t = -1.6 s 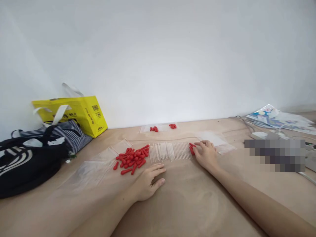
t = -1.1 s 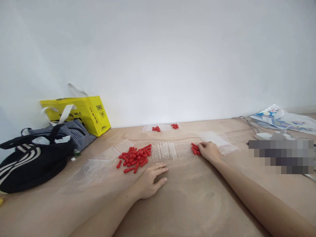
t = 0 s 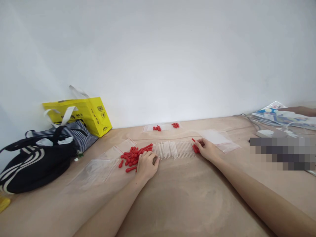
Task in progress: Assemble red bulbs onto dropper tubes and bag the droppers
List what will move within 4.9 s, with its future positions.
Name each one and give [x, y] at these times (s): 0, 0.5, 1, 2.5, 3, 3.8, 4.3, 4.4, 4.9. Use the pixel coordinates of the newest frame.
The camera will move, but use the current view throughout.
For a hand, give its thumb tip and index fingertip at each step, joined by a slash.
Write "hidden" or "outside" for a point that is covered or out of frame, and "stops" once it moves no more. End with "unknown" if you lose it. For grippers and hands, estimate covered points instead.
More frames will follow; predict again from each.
red rubber bulb: [194, 141] [193, 139] [191, 140] [173, 157] [173, 158] [174, 161] stops
clear dropper tube: hidden hidden [159, 145] [165, 159] [165, 159] [167, 162] stops
red rubber bulb: hidden [147, 141] [136, 141] stops
left hand: [158, 158]/[158, 159] [157, 156]/[157, 158] [160, 145]/[158, 149] [159, 161]/[163, 161] [160, 161]/[164, 161] [161, 163]/[166, 165] stops
right hand: [197, 143]/[196, 144] [196, 142]/[195, 142] [195, 143]/[194, 144] [174, 160]/[170, 159] [174, 161]/[170, 160] [173, 162]/[171, 164] [171, 164]/[169, 164] stops

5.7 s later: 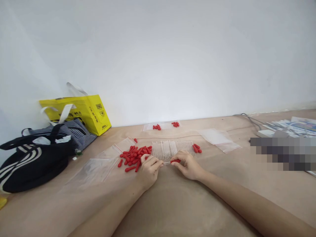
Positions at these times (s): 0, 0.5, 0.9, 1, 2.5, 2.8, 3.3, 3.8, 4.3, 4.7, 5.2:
red rubber bulb: [175, 161] [175, 152] [194, 132] [196, 131] [199, 141] [195, 141] [191, 141] stops
clear dropper tube: [166, 163] [167, 158] [193, 142] [196, 144] [201, 150] stops
red rubber bulb: hidden hidden hidden hidden [165, 158] [160, 157] [159, 159] [160, 160] stops
clear dropper tube: hidden hidden hidden hidden hidden hidden hidden [186, 145] [167, 160] stops
left hand: [161, 163]/[164, 166] [163, 161]/[167, 161] [161, 161]/[162, 157] [159, 160]/[161, 159] [167, 159]/[169, 160] [163, 159]/[162, 160] [161, 162]/[161, 161] [160, 163]/[161, 161] [162, 163]/[165, 161] stops
right hand: [173, 163]/[171, 165] [172, 159]/[171, 152] [186, 138]/[185, 139] [192, 136]/[192, 137] [166, 162]/[166, 166] [188, 145]/[188, 146] [191, 143]/[194, 145] [185, 141]/[184, 145] [174, 162]/[168, 162] [173, 161]/[168, 161] [174, 164]/[167, 163]

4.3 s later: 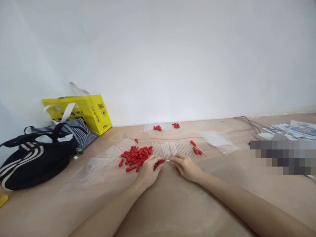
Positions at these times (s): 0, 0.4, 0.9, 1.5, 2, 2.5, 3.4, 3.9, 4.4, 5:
red rubber bulb: [161, 161] [161, 162] [160, 162] [162, 163] [163, 165] [165, 162] [192, 138] [198, 142] stops
clear dropper tube: [168, 161] [168, 161] [167, 162] [168, 163] [169, 165] [172, 163] hidden hidden hidden [204, 151]
red rubber bulb: hidden hidden hidden hidden hidden hidden hidden [196, 151] [189, 153] [178, 157]
left hand: [162, 164]/[166, 161] [163, 163]/[166, 161] [163, 163]/[165, 163] [164, 165]/[167, 167] [167, 166]/[169, 168] [167, 164]/[168, 164] [162, 166]/[166, 159] [162, 166]/[166, 162] [162, 166]/[166, 163] [162, 166]/[166, 158]
right hand: [175, 163]/[168, 162] [174, 162]/[169, 162] [174, 165]/[168, 164] [179, 166]/[170, 168] [178, 166]/[169, 169] [176, 163]/[174, 165] [199, 144]/[199, 148] [200, 146]/[201, 148] [195, 148]/[195, 150] [180, 157]/[181, 158]

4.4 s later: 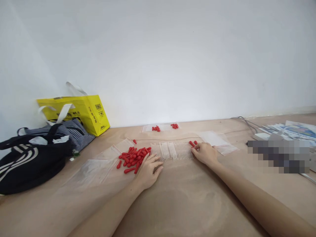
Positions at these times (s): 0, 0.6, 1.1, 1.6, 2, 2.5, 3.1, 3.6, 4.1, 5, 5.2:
red rubber bulb: [188, 154] [177, 158] [167, 167] [166, 167] [161, 161] [157, 158] [157, 158] [158, 162] [160, 164] [162, 166] [163, 157]
clear dropper tube: hidden hidden hidden hidden [186, 140] [168, 158] [168, 159] [167, 161] [169, 164] [171, 164] [172, 158]
red rubber bulb: hidden hidden [183, 153] [185, 160] stops
left hand: [161, 167]/[164, 164] [161, 167]/[164, 159] [165, 168]/[169, 166] [166, 168]/[171, 164] [162, 164]/[163, 163] [160, 160]/[158, 159] [160, 159]/[159, 156] [161, 162]/[162, 160] [163, 164]/[165, 166] [165, 166]/[168, 167] [164, 168]/[163, 155]
right hand: [193, 148]/[194, 151] [179, 158]/[179, 159] [179, 153]/[179, 156] [191, 149]/[193, 154] [189, 145]/[188, 148] [178, 161]/[171, 159] [178, 162]/[169, 158] [178, 164]/[171, 164] [177, 164]/[172, 167] [175, 163]/[172, 165] [178, 158]/[176, 159]

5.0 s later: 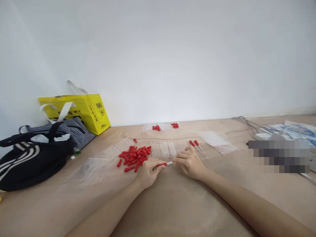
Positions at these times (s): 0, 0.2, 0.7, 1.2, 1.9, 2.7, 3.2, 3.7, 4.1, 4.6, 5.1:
red rubber bulb: [162, 165] [163, 156] [190, 141] [187, 143] stops
clear dropper tube: [170, 163] [172, 157] hidden hidden hidden hidden [195, 151] stops
red rubber bulb: [185, 159] [185, 159] [185, 159] [185, 159] [185, 157] [184, 155] [174, 158] [172, 161] [174, 162] [180, 160] [173, 164]
clear dropper tube: hidden hidden hidden hidden [173, 153] [158, 158] [157, 160] [159, 162] [161, 162] [165, 159] [168, 164]
left hand: [164, 165]/[167, 166] [164, 167]/[163, 154] [159, 166]/[161, 157] [160, 167]/[162, 161] [162, 165]/[164, 154] [157, 159]/[158, 159] [162, 161]/[161, 161] [165, 163]/[163, 163] [166, 164]/[164, 164] [161, 160]/[161, 154] [164, 166]/[169, 165]
right hand: [175, 162]/[172, 164] [178, 158]/[176, 158] [195, 147]/[195, 146] [192, 147]/[193, 150] [179, 154]/[181, 155] [184, 156]/[184, 154] [176, 162]/[176, 160] [173, 165]/[169, 160] [170, 164]/[167, 163] [173, 160]/[172, 163] [171, 165]/[166, 167]

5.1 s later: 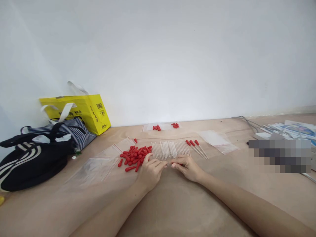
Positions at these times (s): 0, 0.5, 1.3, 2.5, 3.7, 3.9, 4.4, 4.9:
red rubber bulb: [174, 164] [176, 163] [175, 166] [174, 169] [179, 161] [180, 157] [188, 140] [189, 141]
left hand: [165, 166]/[169, 165] [165, 166]/[168, 167] [163, 168]/[169, 170] [163, 171]/[169, 173] [165, 164]/[166, 164] [166, 164]/[170, 164] [166, 169]/[166, 159] [166, 169]/[166, 161]
right hand: [172, 165]/[167, 166] [175, 165]/[171, 165] [173, 169]/[167, 169] [168, 171]/[170, 173] [173, 164]/[173, 161] [170, 165]/[168, 162] [192, 144]/[191, 148] [193, 146]/[190, 146]

